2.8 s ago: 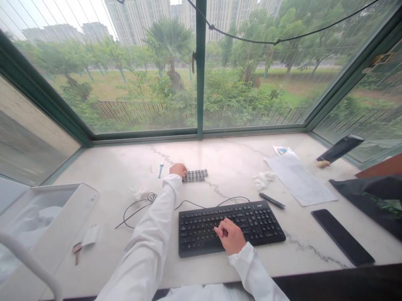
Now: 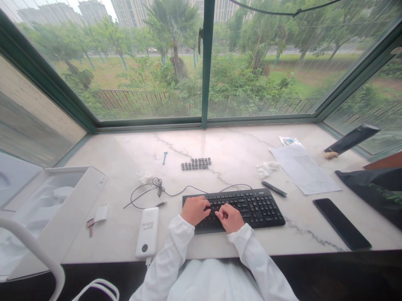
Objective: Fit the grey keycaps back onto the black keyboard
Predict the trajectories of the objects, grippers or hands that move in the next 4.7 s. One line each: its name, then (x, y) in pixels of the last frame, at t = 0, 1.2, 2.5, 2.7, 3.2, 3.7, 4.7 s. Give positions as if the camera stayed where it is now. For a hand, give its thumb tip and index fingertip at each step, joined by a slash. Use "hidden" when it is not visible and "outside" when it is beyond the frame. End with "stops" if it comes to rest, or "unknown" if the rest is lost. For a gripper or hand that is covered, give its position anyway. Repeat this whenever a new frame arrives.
left hand: (210, 210)/(210, 207) (210, 209)/(209, 208) (210, 208)/(209, 210) (209, 209)/(209, 209) (210, 209)/(209, 209) (209, 210)/(209, 211) (192, 200)/(193, 199)
right hand: (217, 212)/(224, 219) (218, 212)/(224, 218) (215, 207)/(216, 209) (215, 207)/(216, 208) (215, 207)/(216, 208) (214, 207)/(216, 208) (220, 204)/(223, 208)

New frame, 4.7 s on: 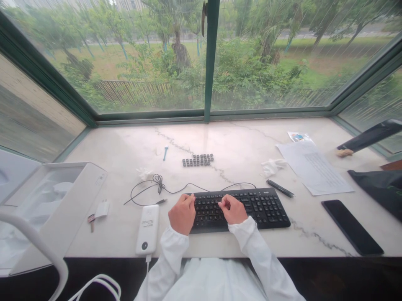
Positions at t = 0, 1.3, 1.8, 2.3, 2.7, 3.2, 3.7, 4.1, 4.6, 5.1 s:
grey keycap: (194, 156) (200, 162) (218, 207) (217, 206) (217, 206) (217, 206) (216, 205) (216, 206) hidden hidden
left hand: (193, 199)/(194, 197) (201, 162)/(200, 160) (217, 211)/(217, 206) (217, 209)/(216, 205) (217, 209)/(216, 205) (217, 209)/(216, 206) (216, 207)/(215, 207) (213, 214)/(214, 204) (212, 218)/(214, 207) (197, 208)/(196, 200)
right hand: (222, 204)/(225, 207) (228, 210)/(230, 214) (225, 210)/(226, 213) (225, 212)/(226, 215) (225, 212)/(226, 215) (224, 211)/(226, 215) (220, 205)/(223, 207) (220, 205)/(223, 208) (219, 205)/(221, 208) (230, 208)/(233, 213)

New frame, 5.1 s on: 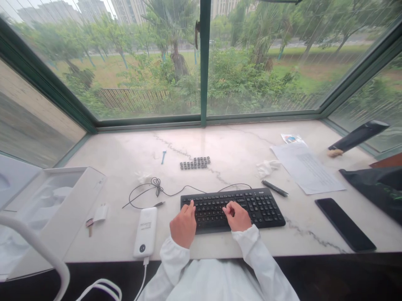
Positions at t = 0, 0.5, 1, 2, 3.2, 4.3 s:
grey keycap: (195, 159) (195, 159) (201, 172) (218, 206) stops
left hand: (193, 209)/(193, 201) (194, 167)/(193, 166) (196, 160)/(196, 157) (218, 210)/(217, 207) (212, 209)/(214, 207) (208, 207)/(211, 205)
right hand: (226, 209)/(229, 214) (223, 211)/(226, 215) (233, 213)/(236, 218) (222, 207)/(221, 208) (220, 209)/(218, 205) (219, 208)/(217, 205)

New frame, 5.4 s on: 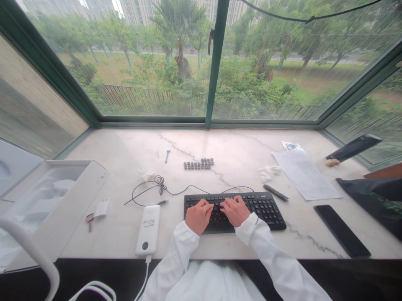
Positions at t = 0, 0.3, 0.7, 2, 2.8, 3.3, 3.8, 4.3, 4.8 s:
grey keycap: (203, 160) (203, 160) (203, 160) (203, 160) (203, 160) (203, 160) (206, 159) (210, 158) (230, 204)
left hand: (211, 208)/(214, 206) (211, 208)/(214, 207) (211, 208)/(213, 207) (214, 217)/(219, 208) (215, 216)/(218, 208) (201, 172)/(199, 174) (205, 159)/(204, 158) (213, 159)/(210, 158) (233, 208)/(230, 204)
right hand: (222, 207)/(223, 207) (224, 205)/(224, 208) (224, 204)/(223, 209) (223, 205)/(222, 206) (225, 208)/(227, 209) (228, 209)/(230, 212) (237, 214)/(239, 220) (236, 214)/(238, 218) (231, 208)/(231, 201)

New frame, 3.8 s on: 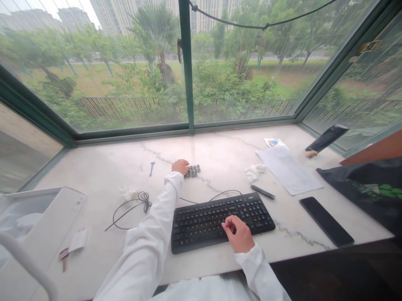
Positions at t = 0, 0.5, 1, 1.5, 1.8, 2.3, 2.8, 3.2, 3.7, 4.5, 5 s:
grey keycap: (190, 168) (193, 167) (213, 216) (213, 221) (214, 224) (213, 224) (210, 219) (211, 217) (212, 217) (213, 216) hidden
left hand: (190, 168)/(189, 166) (195, 168)/(194, 166) (216, 220)/(214, 215) (210, 218)/(214, 218) (211, 223)/(214, 221) (209, 223)/(211, 219) (205, 223)/(209, 223) (202, 222)/(205, 221) (202, 221)/(206, 222) (207, 228)/(210, 215) (209, 229)/(211, 215)
right hand: (225, 223)/(227, 228) (224, 223)/(227, 227) (214, 221)/(215, 212) (215, 224)/(217, 221) (214, 231)/(220, 229) (214, 228)/(216, 224) (212, 218)/(214, 213) (211, 219)/(213, 214) (213, 219)/(212, 215) (214, 216)/(214, 216) (217, 215)/(219, 216)

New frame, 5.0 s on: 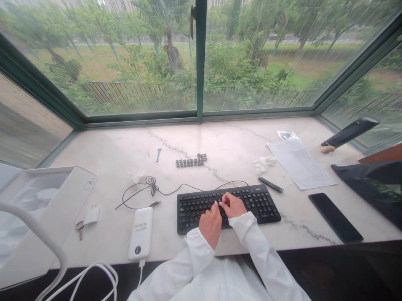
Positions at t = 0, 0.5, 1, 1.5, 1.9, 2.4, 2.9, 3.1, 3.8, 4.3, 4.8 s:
grey keycap: (199, 155) (199, 155) (199, 155) (199, 155) (199, 155) (199, 154) (199, 153) (207, 161) (224, 211) (219, 215) (216, 221)
left hand: (214, 215)/(217, 203) (216, 215)/(217, 207) (216, 215)/(218, 207) (203, 210)/(204, 200) (196, 168)/(195, 167) (201, 155)/(198, 152) (200, 151)/(196, 152) (210, 163)/(206, 162) (224, 217)/(223, 212) (220, 219)/(218, 213) (219, 222)/(218, 217)
right hand: (222, 203)/(225, 204) (223, 203)/(226, 204) (222, 204)/(225, 205) (229, 205)/(233, 210) (228, 207)/(231, 210) (237, 210)/(240, 214) (238, 211)/(240, 215) (235, 209)/(237, 213) (226, 211)/(225, 208) (222, 213)/(219, 209) (219, 220)/(218, 216)

